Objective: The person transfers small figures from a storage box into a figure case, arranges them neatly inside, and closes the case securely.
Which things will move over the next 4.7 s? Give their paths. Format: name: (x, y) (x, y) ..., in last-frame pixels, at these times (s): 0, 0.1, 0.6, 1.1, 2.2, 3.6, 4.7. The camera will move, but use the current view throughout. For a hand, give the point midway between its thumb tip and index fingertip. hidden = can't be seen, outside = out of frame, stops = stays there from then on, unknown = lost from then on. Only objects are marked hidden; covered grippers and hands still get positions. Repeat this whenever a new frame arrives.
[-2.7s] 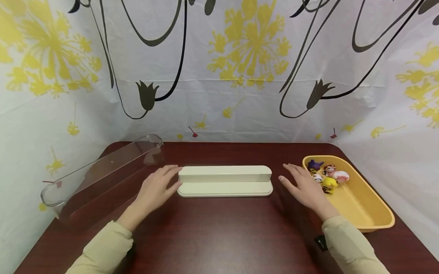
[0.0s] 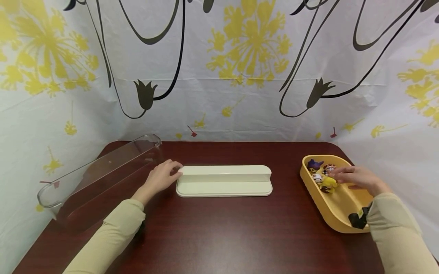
yellow toy figure: (329, 184) (329, 184) (329, 184) (329, 184) (328, 184) (327, 170) (299, 159)
right hand: (336, 175) (336, 175) (334, 178) (333, 180) (332, 182) (332, 165) (302, 155)

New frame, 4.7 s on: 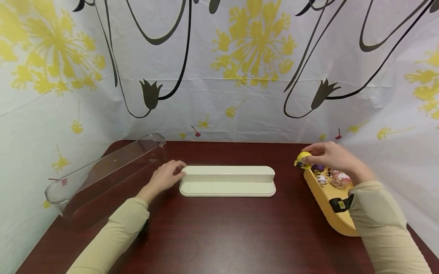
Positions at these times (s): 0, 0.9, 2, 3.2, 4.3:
yellow toy figure: (303, 160) (267, 167) (230, 180) (207, 183) (199, 183)
right hand: (306, 156) (268, 162) (230, 177) (207, 180) (198, 180)

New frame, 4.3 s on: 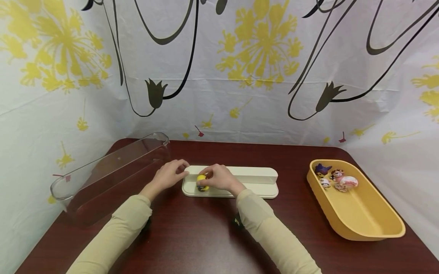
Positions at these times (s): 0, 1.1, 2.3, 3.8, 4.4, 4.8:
right hand: (201, 180) (200, 179) (211, 167) (266, 149) (293, 145) (310, 142)

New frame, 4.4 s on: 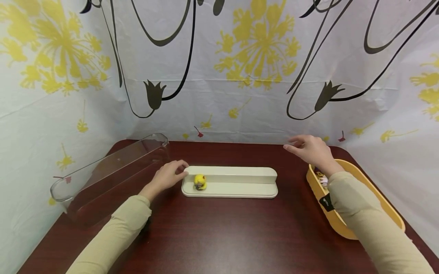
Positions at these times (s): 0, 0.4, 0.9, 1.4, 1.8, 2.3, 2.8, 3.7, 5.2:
right hand: (291, 144) (309, 141) (326, 149) (329, 158) (330, 168) (329, 175) (327, 180) stops

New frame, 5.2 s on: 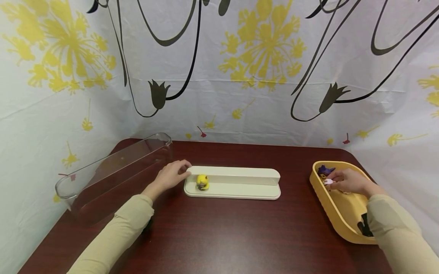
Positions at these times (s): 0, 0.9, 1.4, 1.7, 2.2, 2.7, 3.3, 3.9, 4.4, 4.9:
white and blue toy figure: (329, 183) (332, 178) (333, 176) (333, 174) (326, 171) (317, 169) (301, 169) (285, 172) (274, 175) (259, 179)
right hand: (331, 185) (335, 178) (338, 175) (338, 173) (330, 170) (320, 169) (304, 168) (287, 172) (277, 175) (262, 179)

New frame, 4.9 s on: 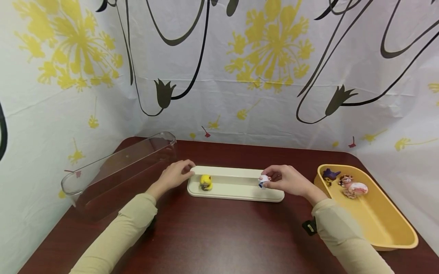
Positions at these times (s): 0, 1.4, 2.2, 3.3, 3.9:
white and blue toy figure: (264, 181) (234, 184) (225, 183) stops
right hand: (267, 181) (236, 185) (227, 183) stops

